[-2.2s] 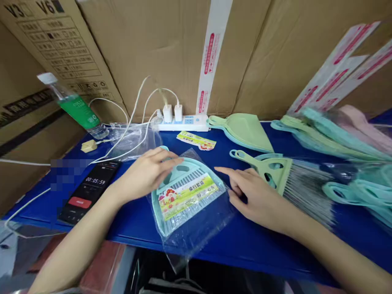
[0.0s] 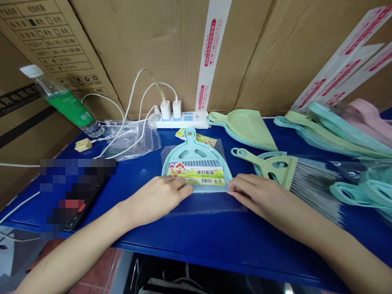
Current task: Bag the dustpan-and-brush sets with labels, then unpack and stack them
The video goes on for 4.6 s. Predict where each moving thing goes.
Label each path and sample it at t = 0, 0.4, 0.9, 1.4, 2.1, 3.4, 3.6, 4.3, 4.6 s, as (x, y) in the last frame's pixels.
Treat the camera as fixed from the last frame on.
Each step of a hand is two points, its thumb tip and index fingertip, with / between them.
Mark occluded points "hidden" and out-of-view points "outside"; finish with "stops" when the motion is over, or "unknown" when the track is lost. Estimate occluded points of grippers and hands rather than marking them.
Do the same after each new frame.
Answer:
left hand: (176, 194)/(180, 197) (176, 192)/(182, 195) (176, 192)/(183, 195) (177, 192)/(179, 195) (177, 189)/(177, 194) (170, 188)/(170, 195) (168, 188)/(167, 196) (160, 191)/(173, 198) (171, 199)/(173, 195)
right hand: (230, 187)/(232, 196) (225, 187)/(219, 182) (219, 186)/(209, 173) (218, 188)/(216, 170) (226, 182)/(219, 176) (231, 190)/(242, 201) (229, 190)/(238, 203) (233, 188)/(238, 203) (234, 191)/(242, 206)

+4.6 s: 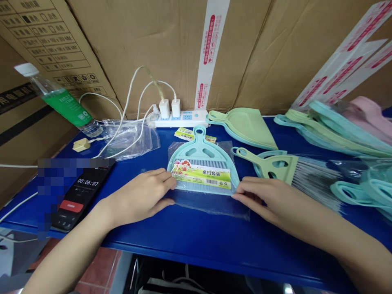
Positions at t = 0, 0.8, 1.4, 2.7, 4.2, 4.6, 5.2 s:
left hand: (170, 199)/(172, 196) (174, 189)/(170, 194) (176, 182)/(170, 190) (174, 181)/(172, 191) (168, 187)/(172, 188) (166, 184)/(174, 182) (173, 187)/(197, 184)
right hand: (233, 191)/(242, 206) (233, 191)/(238, 201) (232, 185)/(236, 198) (233, 181)/(245, 193) (234, 183)/(238, 182) (234, 182)/(221, 178) (233, 185)/(204, 183)

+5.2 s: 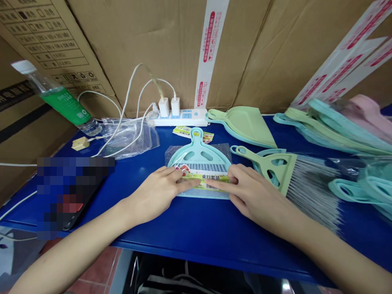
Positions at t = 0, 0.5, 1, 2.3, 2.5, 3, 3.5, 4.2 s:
left hand: (173, 185)/(197, 182) (171, 185)/(195, 182) (162, 180)/(184, 183) (149, 175)/(171, 181) (150, 175)/(171, 181) (156, 178)/(168, 182) (161, 175)/(167, 182) (185, 188)/(198, 182)
right hand: (233, 184)/(203, 181) (232, 182)/(206, 180) (236, 181)/(216, 184) (238, 179)/(234, 186) (236, 179)/(236, 185) (231, 176)/(232, 184) (228, 179)/(228, 184) (209, 196)/(201, 182)

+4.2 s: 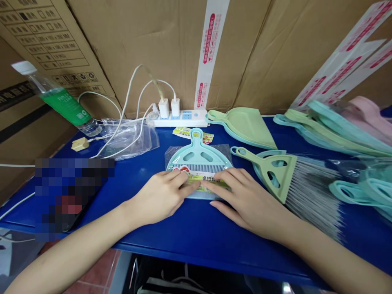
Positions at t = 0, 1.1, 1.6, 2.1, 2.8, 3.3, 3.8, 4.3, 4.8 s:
left hand: (185, 190)/(198, 183) (170, 183)/(184, 187) (157, 179)/(174, 184) (160, 177)/(166, 184) (176, 187)/(190, 182) (180, 189)/(196, 183) (181, 189)/(194, 183) (181, 189)/(194, 184) (174, 189)/(191, 183)
right hand: (209, 198)/(201, 183) (225, 187)/(218, 188) (236, 183)/(232, 191) (239, 178)/(238, 187) (223, 190)/(208, 180) (209, 196)/(203, 184) (209, 198)/(199, 182) (209, 198)/(200, 181) (214, 191)/(205, 183)

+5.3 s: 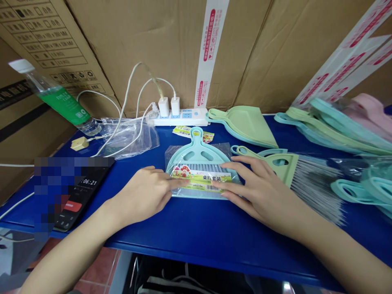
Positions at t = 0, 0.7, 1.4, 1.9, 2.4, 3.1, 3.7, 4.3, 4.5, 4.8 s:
left hand: (166, 188)/(186, 183) (156, 181)/(177, 183) (153, 180)/(173, 183) (153, 180)/(172, 183) (160, 182)/(167, 186) (184, 184)/(176, 183) (193, 195)/(192, 194) (189, 191)/(189, 190) (185, 191)/(186, 190) (178, 189)/(180, 191)
right hand: (222, 188)/(212, 185) (233, 184)/(227, 188) (239, 180)/(238, 190) (237, 177)/(239, 188) (236, 177)/(236, 187) (231, 189)/(226, 192) (215, 202)/(204, 186) (216, 194)/(209, 187) (219, 190)/(211, 185) (225, 187)/(215, 187)

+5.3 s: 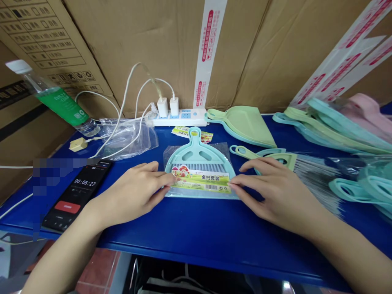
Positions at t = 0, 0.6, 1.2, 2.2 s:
bagged light-blue dustpan-and-brush set with label: (198, 167) (199, 168) (199, 169) (209, 175)
left hand: (166, 185)/(168, 192) (164, 165)/(161, 172) (168, 173)/(154, 182) (172, 181)/(157, 197)
right hand: (235, 180)/(229, 186) (237, 175)/(231, 181) (228, 175)/(242, 185) (234, 180)/(216, 158)

